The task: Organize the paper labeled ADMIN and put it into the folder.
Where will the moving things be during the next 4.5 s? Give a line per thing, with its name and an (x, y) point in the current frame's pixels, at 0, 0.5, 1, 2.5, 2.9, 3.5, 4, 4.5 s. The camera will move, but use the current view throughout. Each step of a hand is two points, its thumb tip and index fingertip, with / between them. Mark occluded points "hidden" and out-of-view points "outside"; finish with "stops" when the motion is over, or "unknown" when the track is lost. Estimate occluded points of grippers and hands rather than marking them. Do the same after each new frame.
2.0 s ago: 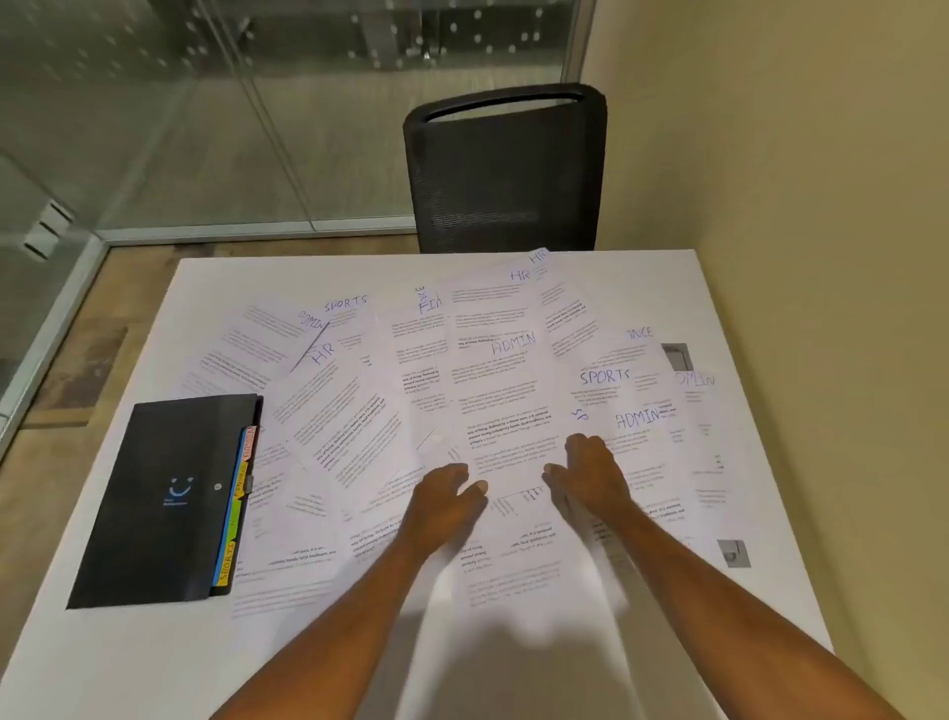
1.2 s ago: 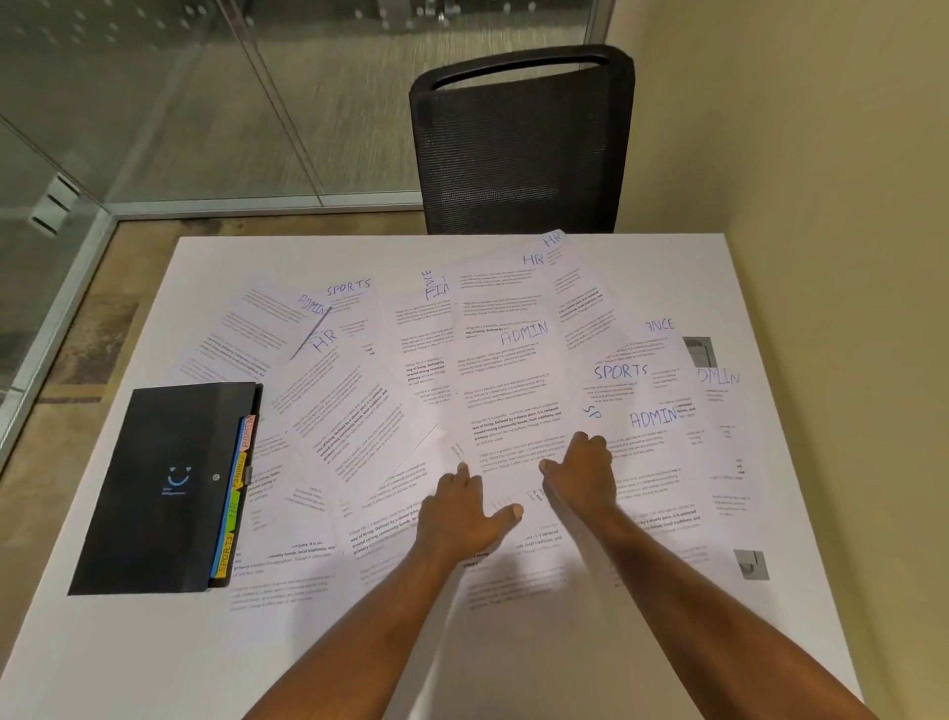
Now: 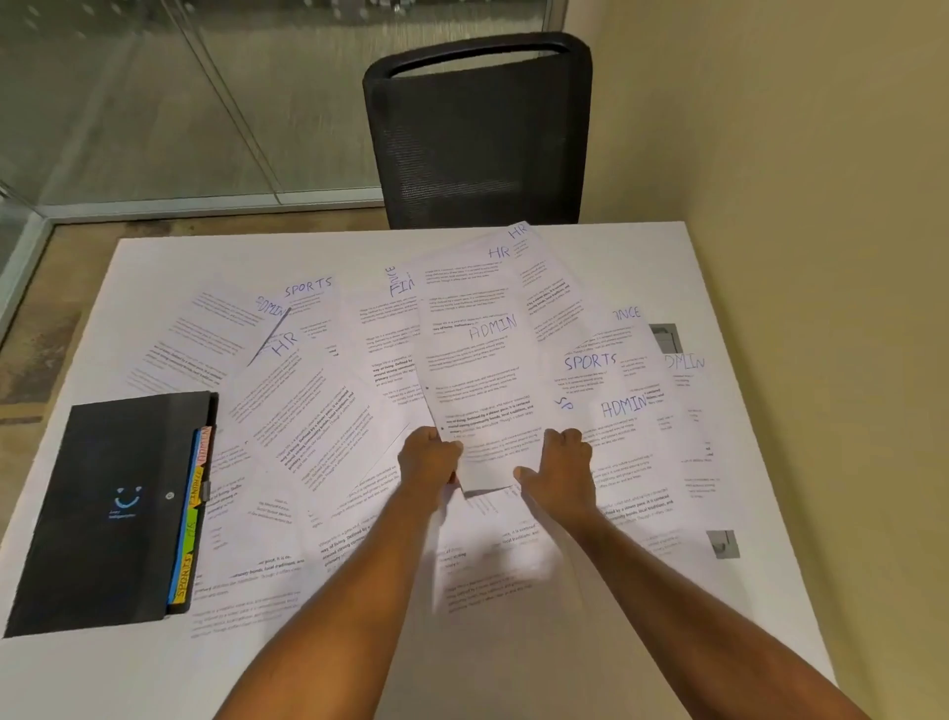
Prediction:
paper labeled ADMIN: (482, 401) (493, 421) (520, 479) (530, 523) (507, 517) (466, 525) hidden hidden
paper labeled ADMIN: (623, 475) (623, 475) (623, 475) (625, 482) (637, 443) (560, 455) (506, 497) (482, 513)
left hand: (455, 449)/(452, 448) (457, 481)/(448, 455) (485, 529)/(482, 498) (488, 561)/(492, 530) (462, 562)/(467, 531) (464, 547)/(461, 512) (449, 539)/(453, 508) (431, 564)/(427, 519)
right hand: (517, 468)/(547, 446) (557, 462)/(569, 460) (589, 539)/(590, 527) (695, 530)/(695, 530) (721, 502)/(724, 495) (638, 510)/(638, 503) (587, 545)/(585, 527) (541, 550)/(538, 528)

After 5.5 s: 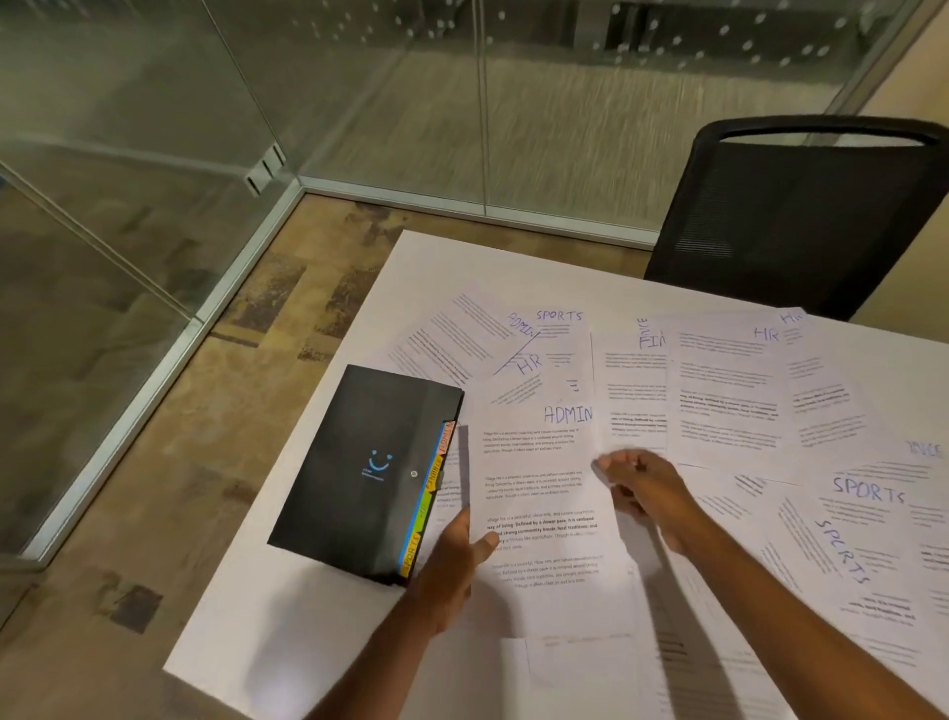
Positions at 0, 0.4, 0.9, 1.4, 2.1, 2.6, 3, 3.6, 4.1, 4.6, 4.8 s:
paper labeled ADMIN: (541, 512) (503, 491) (502, 488) (499, 489) (520, 504) (548, 645) (578, 603) hidden hidden hidden hidden
paper labeled ADMIN: (452, 341) (452, 341) (451, 345) (451, 327) (570, 268) (652, 499) (700, 635) (749, 695) (752, 676) (730, 636) (714, 641)
left hand: (497, 538)/(500, 505) (463, 518)/(471, 489) (458, 514)/(467, 488) (459, 505)/(465, 485) (468, 529)/(478, 499) (525, 573)/(535, 531) (597, 649)/(605, 599) (671, 701)/(671, 634) (676, 666)/(684, 609) (686, 641)/(691, 598) (675, 642)/(677, 592)
right hand: (592, 452)/(612, 474) (524, 350)/(543, 348) (506, 333)/(532, 333) (501, 325)/(509, 318) (642, 272)/(655, 255) (737, 453)/(735, 432) (773, 568)/(768, 547) (848, 624)/(858, 620) (837, 677)/(798, 653) (792, 666)/(794, 615) (817, 642)/(811, 622)

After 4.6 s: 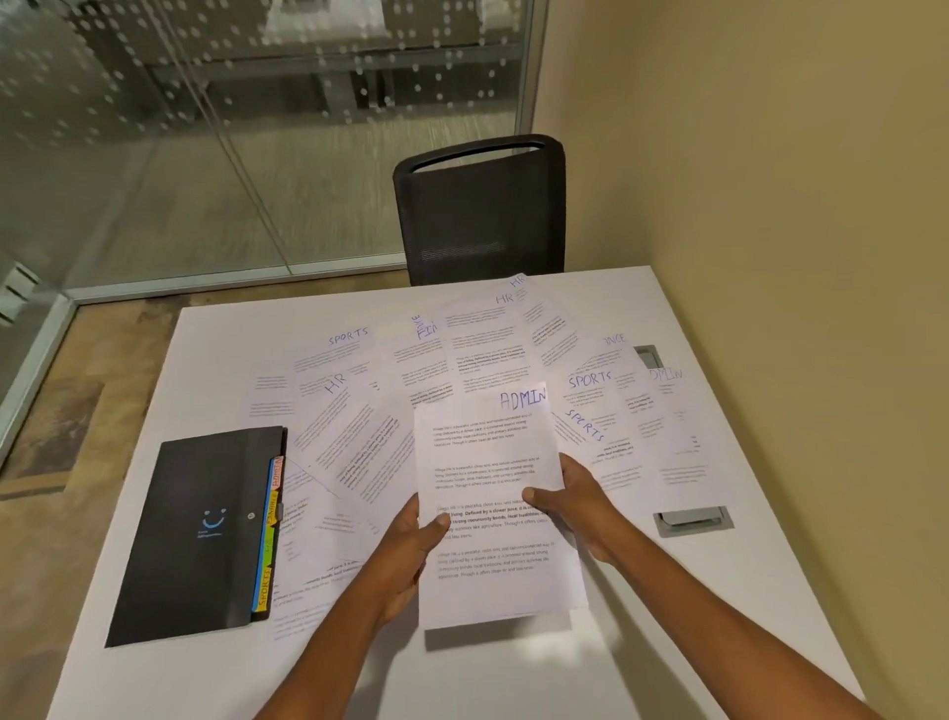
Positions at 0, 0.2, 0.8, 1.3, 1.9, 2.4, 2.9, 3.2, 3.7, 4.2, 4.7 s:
paper labeled ADMIN: (494, 505) (493, 515) (516, 511) (535, 504) (535, 511) (539, 515) (536, 504) (531, 502) (498, 507) (424, 513) hidden
paper labeled ADMIN: (679, 434) (679, 434) (678, 420) (679, 421) (682, 445) (681, 445) (693, 423) (726, 395) (591, 419) (512, 483) (479, 508)
left hand: (453, 518)/(456, 490) (454, 526)/(452, 493) (479, 528)/(476, 493) (497, 519)/(490, 486) (496, 522)/(489, 491) (501, 528)/(493, 497) (501, 523)/(492, 493) (496, 526)/(488, 497) (471, 528)/(465, 498) (444, 530)/(435, 497) (405, 524)/(415, 504)
right hand: (526, 501)/(525, 470) (538, 479)/(545, 472) (609, 473)/(651, 442) (631, 450)/(669, 425) (683, 472)/(736, 465) (686, 479)/(737, 464) (748, 451)/(745, 448) (771, 421)/(774, 418) (647, 444)/(647, 431) (567, 501)/(563, 484) (522, 566)/(511, 518)

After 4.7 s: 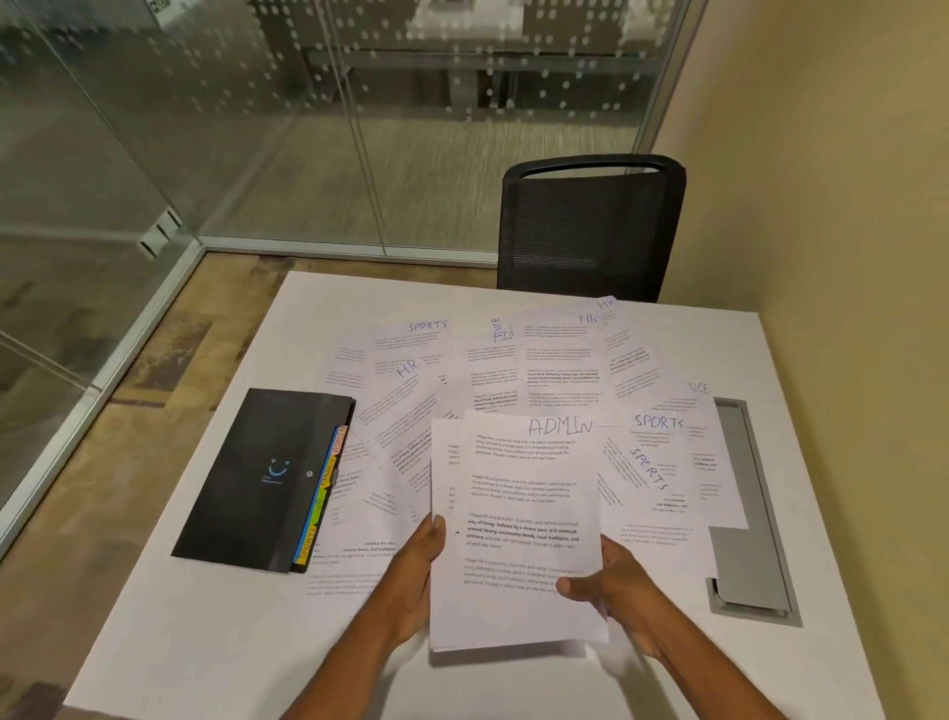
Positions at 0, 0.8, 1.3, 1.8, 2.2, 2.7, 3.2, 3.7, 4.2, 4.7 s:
paper labeled ADMIN: (522, 527) (462, 540) (467, 512) (470, 504) (476, 497) (476, 494) (485, 498) (499, 513) (496, 521) (502, 528)
paper labeled HR: (562, 364) (562, 364) (564, 363) (586, 384) (584, 388) (600, 391) stops
paper labeled HR: (629, 356) (629, 356) (629, 356) (629, 356) (636, 354) (661, 359) (666, 367) stops
paper labeled FINANCE: (707, 453) (707, 453) (707, 453) (707, 453) (707, 453) (707, 453) (707, 453) (720, 460) (722, 460) (737, 490)
left hand: (448, 524)/(461, 506) (428, 549)/(425, 514) (436, 521)/(426, 495) (434, 532)/(432, 498) (439, 522)/(437, 488) (442, 518)/(436, 490) (448, 523)/(449, 493) (462, 534)/(470, 506) (461, 542)/(460, 512) (464, 547)/(464, 516)
right hand: (556, 600)/(553, 547) (535, 533)/(554, 510) (555, 439)/(581, 397) (597, 463)/(619, 444) (608, 418)/(638, 383) (630, 425)/(665, 395) (676, 481)/(718, 463) (705, 509)/(755, 499) (728, 499)/(747, 493) (760, 523)/(795, 524)

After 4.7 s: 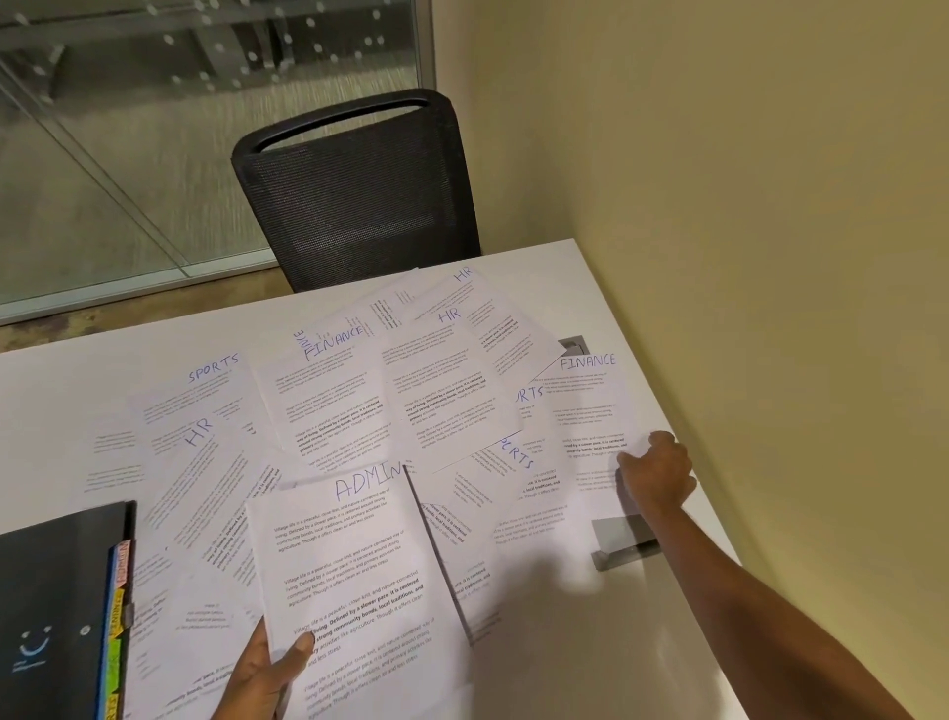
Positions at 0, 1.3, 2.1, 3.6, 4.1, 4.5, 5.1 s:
paper labeled ADMIN: (356, 589) (357, 605) (338, 610) (346, 617) (339, 613) (340, 608) (352, 605)
paper labeled HR: (442, 386) (442, 386) (445, 384) (557, 387) stops
paper labeled HR: (500, 334) (500, 334) (500, 334) (500, 334) (500, 334) (457, 326) (456, 325)
paper labeled FINANCE: (593, 434) (605, 440) (558, 407) stops
paper labeled SPORTS: (531, 472) (548, 481) (485, 478) stops
left hand: (309, 641)/(305, 597) (312, 654)/(309, 610) (294, 664)/(285, 618) (303, 668)/(295, 618) (303, 665)/(295, 614) (302, 665)/(295, 617) (312, 662)/(301, 617)
right hand: (619, 461)/(649, 448) (593, 497)/(623, 473) (476, 447)/(518, 410) (587, 444)/(629, 426) (491, 431)/(496, 401) (493, 414)/(500, 390) (507, 407)/(507, 393)

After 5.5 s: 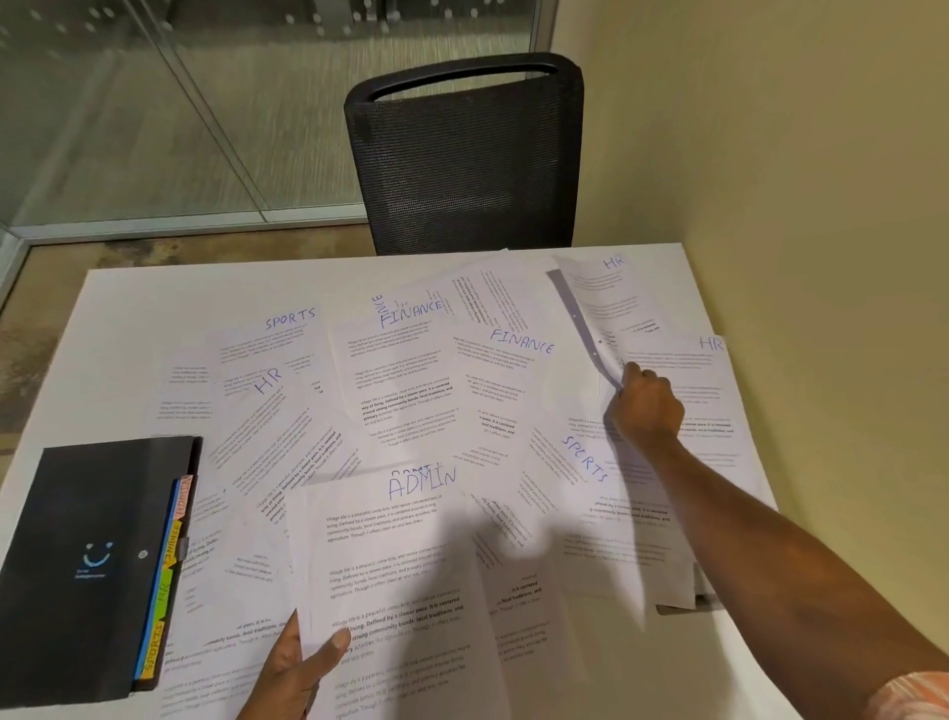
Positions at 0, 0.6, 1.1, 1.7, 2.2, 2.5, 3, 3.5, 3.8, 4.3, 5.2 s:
paper labeled ADMIN: (390, 597) (363, 638) (324, 684) (319, 691) (332, 670) (330, 669) (336, 674) (322, 672) (283, 703) outside outside
paper labeled SPORTS: (534, 487) (534, 487) (534, 487) (541, 479) (537, 479) (573, 473) (620, 465) stops
paper labeled HR: (522, 594) (522, 594) (522, 594) (522, 594) (522, 594) (522, 594) (522, 594) (498, 565) (517, 561) (528, 529) (528, 529)
printed white paper: hidden hidden hidden hidden hidden hidden hidden hidden (403, 572) (371, 576) (347, 627)
left hand: (345, 646)/(341, 600) (313, 685)/(304, 636) outside/(252, 687) outside/(247, 685) (271, 719)/(258, 658) outside/(254, 661) outside/(262, 666) outside/(249, 667) outside/(213, 696) outside outside
right hand: (625, 401)/(634, 383) (559, 467)/(594, 428) (525, 547)/(584, 485) (541, 533)/(614, 490) (562, 520)/(613, 471) (624, 492)/(658, 445) (664, 478)/(693, 440) (504, 598)/(513, 547) (524, 599)/(527, 551) (410, 637)/(412, 563) (302, 578)/(327, 502)

